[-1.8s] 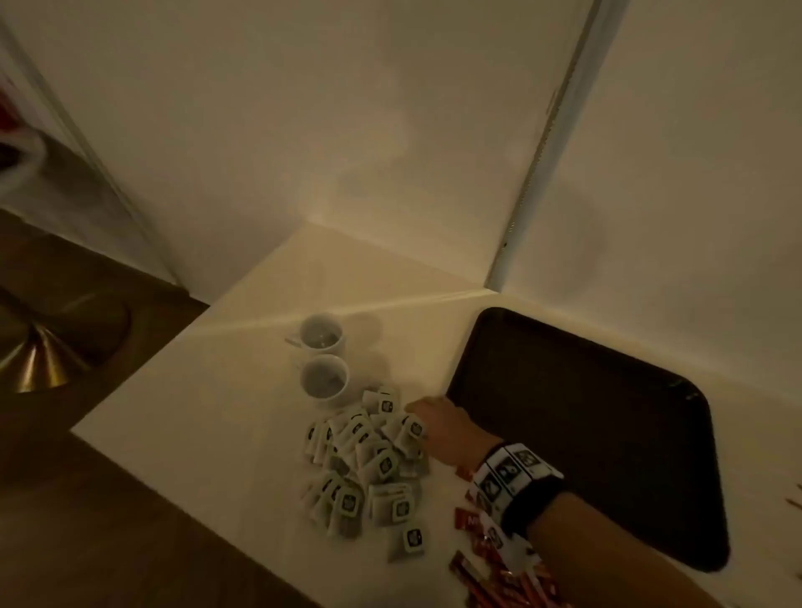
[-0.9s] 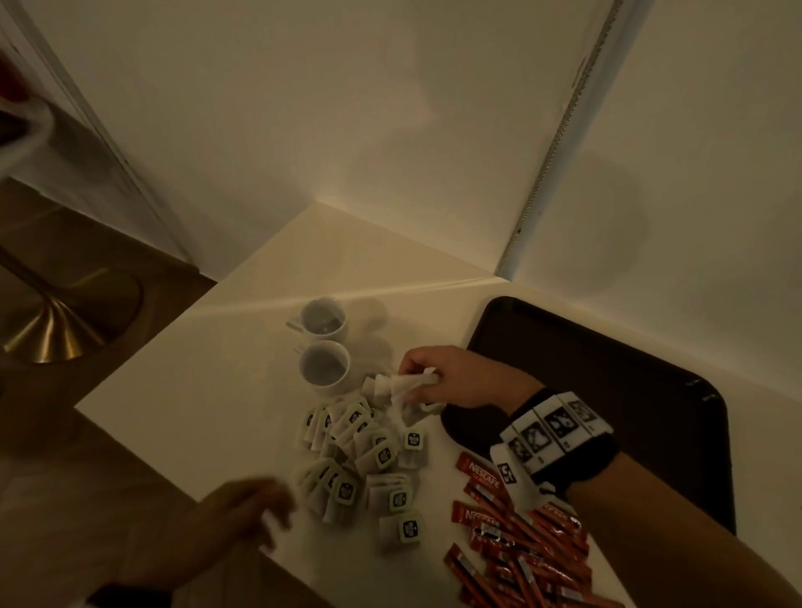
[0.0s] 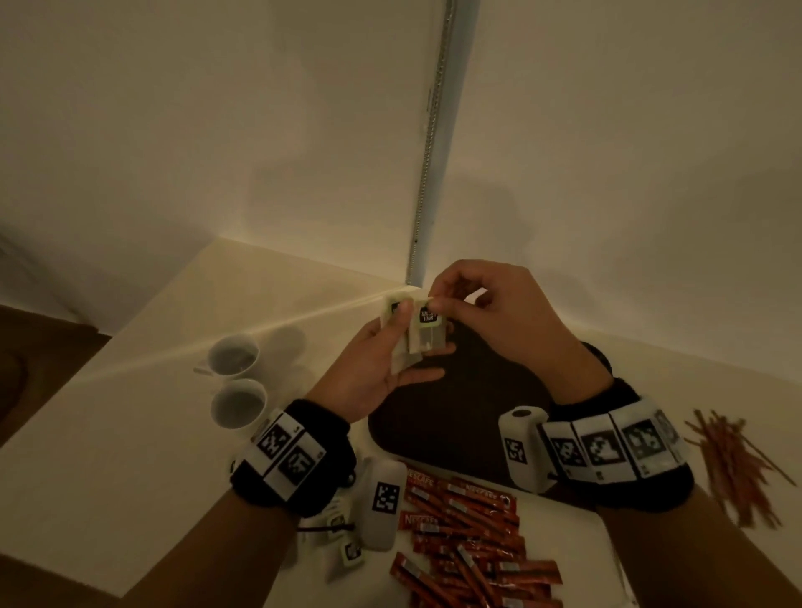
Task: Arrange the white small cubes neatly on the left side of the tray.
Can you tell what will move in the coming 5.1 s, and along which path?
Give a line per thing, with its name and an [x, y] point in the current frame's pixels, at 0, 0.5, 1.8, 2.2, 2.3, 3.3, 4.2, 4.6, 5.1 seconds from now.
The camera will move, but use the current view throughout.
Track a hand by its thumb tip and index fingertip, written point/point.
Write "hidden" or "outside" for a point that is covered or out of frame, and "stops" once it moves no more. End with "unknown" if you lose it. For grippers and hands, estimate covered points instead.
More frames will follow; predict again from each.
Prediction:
white tea bag with dark label: [427, 326] [440, 288] [428, 287] [434, 293] [436, 292] [423, 317] hidden hidden hidden
white tea bag with dark label: [397, 320] [411, 310] [401, 319] [401, 327] [399, 334] [318, 353] [375, 318] [406, 284] [410, 281]
left hand: [408, 300]/[443, 306] [457, 316]/[461, 294] [441, 309]/[446, 293] [431, 307]/[437, 296] [412, 305]/[423, 299] [286, 313]/[344, 326] [345, 275]/[405, 295] [403, 302]/[403, 295] [418, 305]/[424, 286]
right hand: [430, 302]/[431, 298] [438, 252]/[463, 282] [432, 263]/[433, 262] [438, 267]/[433, 262] [441, 265]/[435, 262] [434, 302]/[432, 302] [375, 305]/[377, 299] [406, 270]/[397, 262] [405, 257]/[403, 256]

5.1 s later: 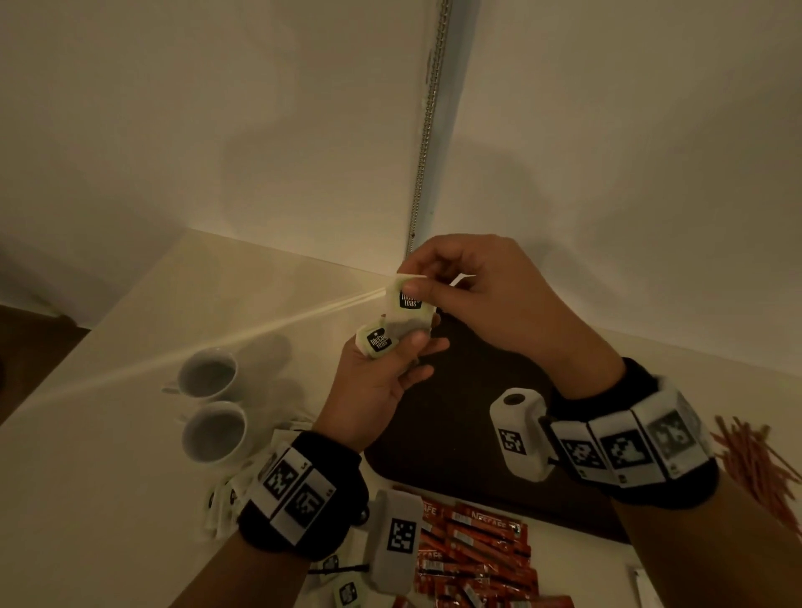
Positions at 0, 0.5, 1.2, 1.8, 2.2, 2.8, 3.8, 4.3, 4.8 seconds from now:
white tea bag with dark label: [409, 307] [415, 296] [419, 340] [419, 322] [430, 333] [445, 317] stops
white tea bag with dark label: [377, 341] [381, 339] [329, 337] [325, 345] [329, 348] [337, 351] [416, 281] [422, 288] [471, 333]
left hand: [419, 335]/[425, 309] [418, 323]/[426, 306] [290, 297]/[356, 300] [283, 310]/[349, 312] [287, 311]/[352, 315] [294, 313]/[359, 318] [444, 312]/[448, 293] [432, 309]/[437, 295] [343, 364]/[343, 353]
right hand: [402, 281]/[399, 279] [406, 269]/[420, 269] [423, 331]/[425, 325] [429, 307]/[429, 307] [432, 318]/[432, 317] [459, 303]/[454, 304] [400, 243]/[391, 246] [425, 256]/[413, 250] [480, 318]/[477, 320]

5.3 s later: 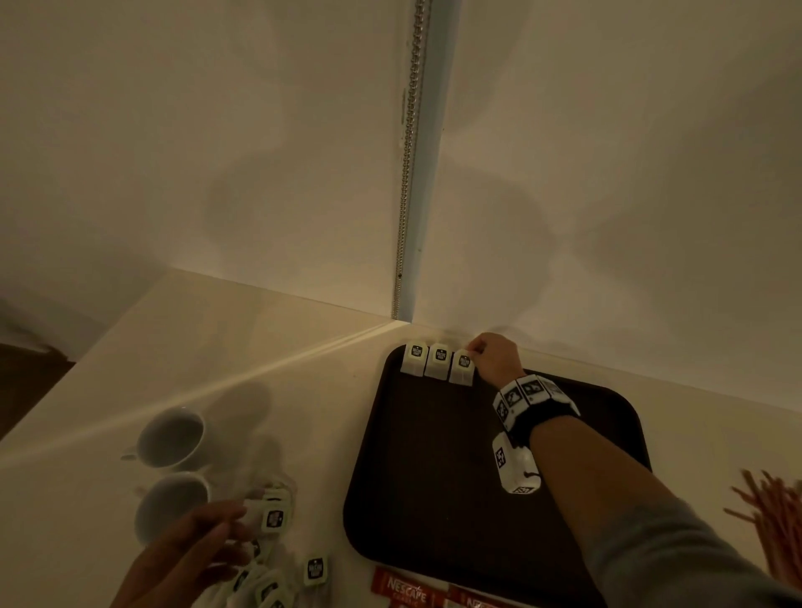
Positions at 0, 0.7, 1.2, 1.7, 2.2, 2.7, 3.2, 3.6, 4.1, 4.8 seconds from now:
white tea bag with dark label: hidden hidden hidden [193, 585] [190, 606] [270, 452] [304, 423] [312, 415] [314, 388] [383, 352]
white tea bag with dark label: hidden hidden hidden hidden hidden [244, 462] [293, 449] [289, 439] [287, 424] [319, 410]
left hand: [230, 536]/[247, 531] [166, 603]/[190, 593] outside outside/[141, 604] [222, 554]/[251, 528] [245, 428]/[294, 402] [334, 436]/[355, 414] [343, 426]/[351, 403] [339, 405]/[338, 382] [313, 376]/[336, 366]
right hand: [474, 352]/[471, 353] [340, 438]/[336, 425] [232, 585]/[214, 554] [234, 552]/[216, 557] [171, 548]/[158, 534] [274, 410]/[272, 404] [266, 380]/[340, 376] [304, 392]/[306, 357] [336, 359]/[330, 355] [401, 339]/[390, 331]

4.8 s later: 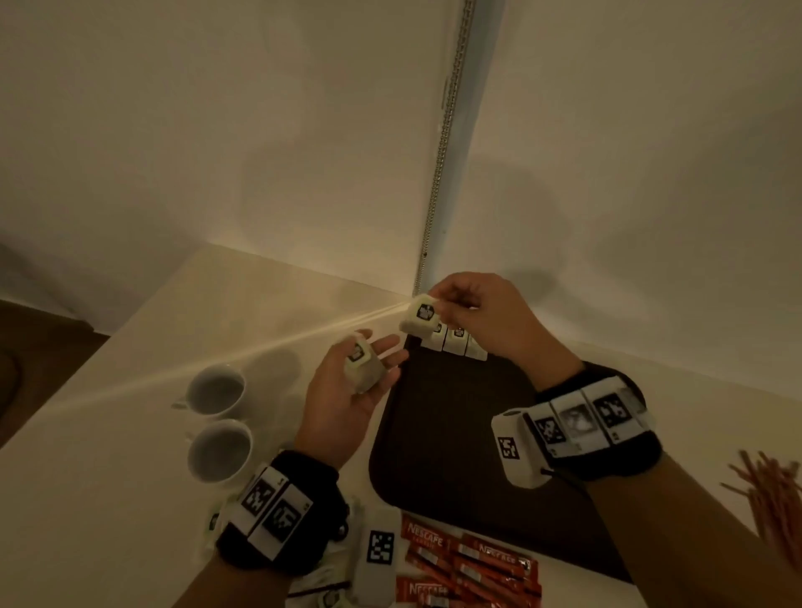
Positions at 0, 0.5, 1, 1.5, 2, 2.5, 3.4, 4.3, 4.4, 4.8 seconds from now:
white tea bag with dark label: [421, 316] [429, 352] stops
white tea bag with dark label: [362, 365] [331, 355] [347, 355] [387, 320] [388, 293] [406, 289] [443, 309] [453, 351] stops
white tea bag with dark label: hidden hidden hidden [369, 333] [364, 321] [372, 311] [355, 330] [353, 331] [354, 332] [388, 328]
left hand: [358, 334]/[378, 328] [308, 326]/[341, 329] [310, 322]/[355, 329] [353, 294]/[397, 299] [399, 316]/[407, 301] [415, 310]/[414, 291] [348, 298]/[382, 299] [312, 293]/[385, 302] [310, 294]/[390, 305] [345, 282]/[424, 310]
right hand: [436, 307]/[426, 298] [436, 339]/[439, 338] [439, 323]/[439, 319] [383, 309]/[379, 293] [384, 272]/[399, 279] [403, 267]/[408, 268] [456, 296]/[454, 293] [462, 336]/[463, 337] [462, 336]/[464, 334] [387, 309]/[388, 304]

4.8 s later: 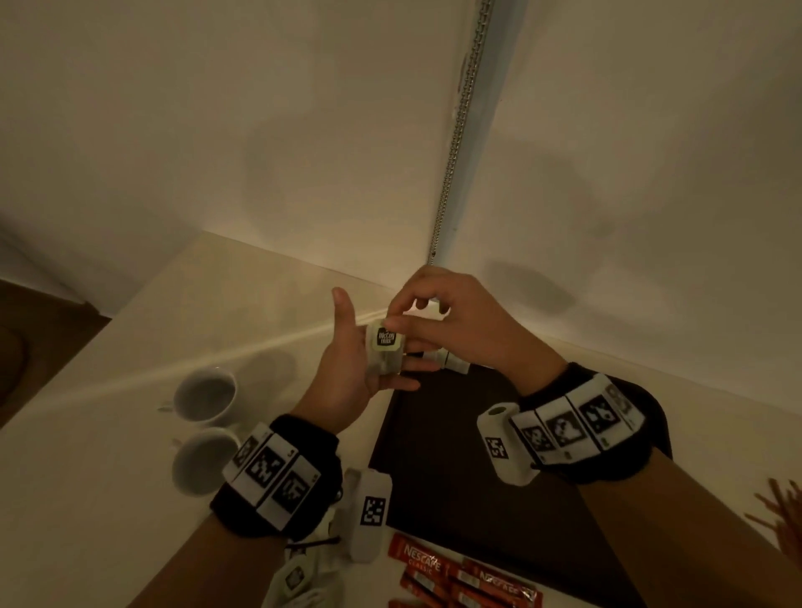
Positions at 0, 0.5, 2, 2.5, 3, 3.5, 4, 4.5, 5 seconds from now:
white tea bag with dark label: [386, 346] [408, 293] [493, 374] [484, 361] stops
white tea bag with dark label: hidden hidden hidden hidden hidden hidden hidden [294, 471] [285, 454]
white tea bag with dark label: hidden hidden [291, 478] [291, 478] [291, 478] [287, 477] [289, 483] [223, 432] [178, 425]
left hand: [340, 290]/[429, 321] [445, 323]/[447, 296] [318, 416]/[333, 397] [225, 503]/[247, 492] [200, 554]/[223, 547] [172, 588]/[197, 580] [239, 484]/[236, 458] [251, 431]/[262, 427] [214, 410]/[216, 408]
right hand: [387, 321]/[388, 316] [398, 258]/[423, 263] [503, 362]/[498, 358] [499, 352]/[496, 350] [348, 441]/[344, 419] [296, 484]/[298, 467] [303, 472]/[296, 466] [302, 442]/[310, 433] [292, 453]/[296, 441]

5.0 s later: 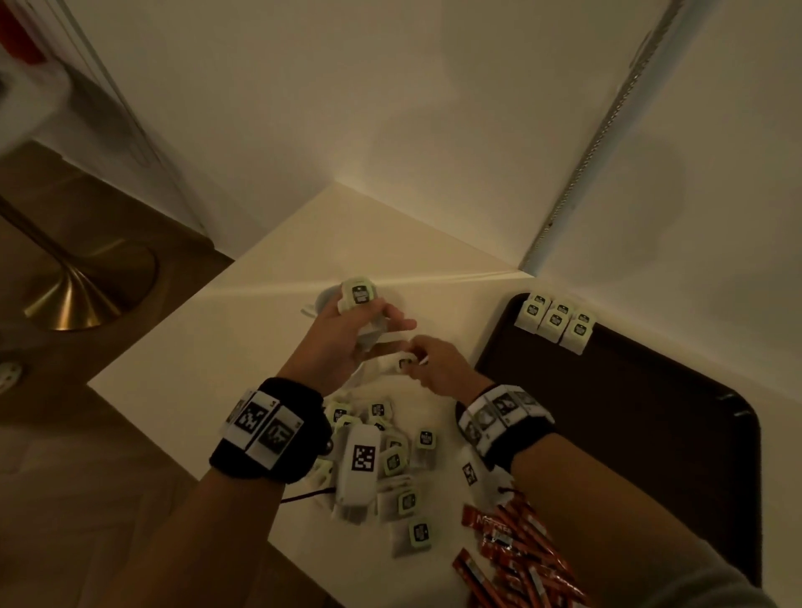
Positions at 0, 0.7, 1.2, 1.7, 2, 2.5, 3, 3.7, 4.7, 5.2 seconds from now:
white tea bag with dark label: [399, 365] [525, 286] [594, 259] [605, 268] [610, 274] [610, 262] [595, 254] [521, 333] [553, 301] [553, 301]
white tea bag with dark label: [361, 301] [492, 301] [537, 278] [544, 279] [555, 282] [563, 283] [535, 281] [454, 286] [528, 265] [560, 216]
white tea bag with dark label: hidden hidden hidden hidden hidden hidden hidden hidden [501, 279] [515, 257]
left hand: [382, 299]/[386, 296] [535, 306]/[538, 287] [578, 284]/[580, 263] [587, 280]/[588, 273] [614, 293]/[612, 271] [617, 284]/[626, 267] [582, 282]/[585, 275] [430, 239]/[482, 270] [498, 228]/[541, 255] [553, 247]/[562, 241]
right hand: [403, 366]/[406, 359] [530, 259]/[541, 266] [588, 223]/[614, 245] [592, 230]/[593, 245] [584, 220]/[620, 259] [582, 216]/[637, 249] [586, 236]/[601, 225] [531, 326]/[530, 325] [516, 256]/[515, 241] [566, 182]/[580, 215]

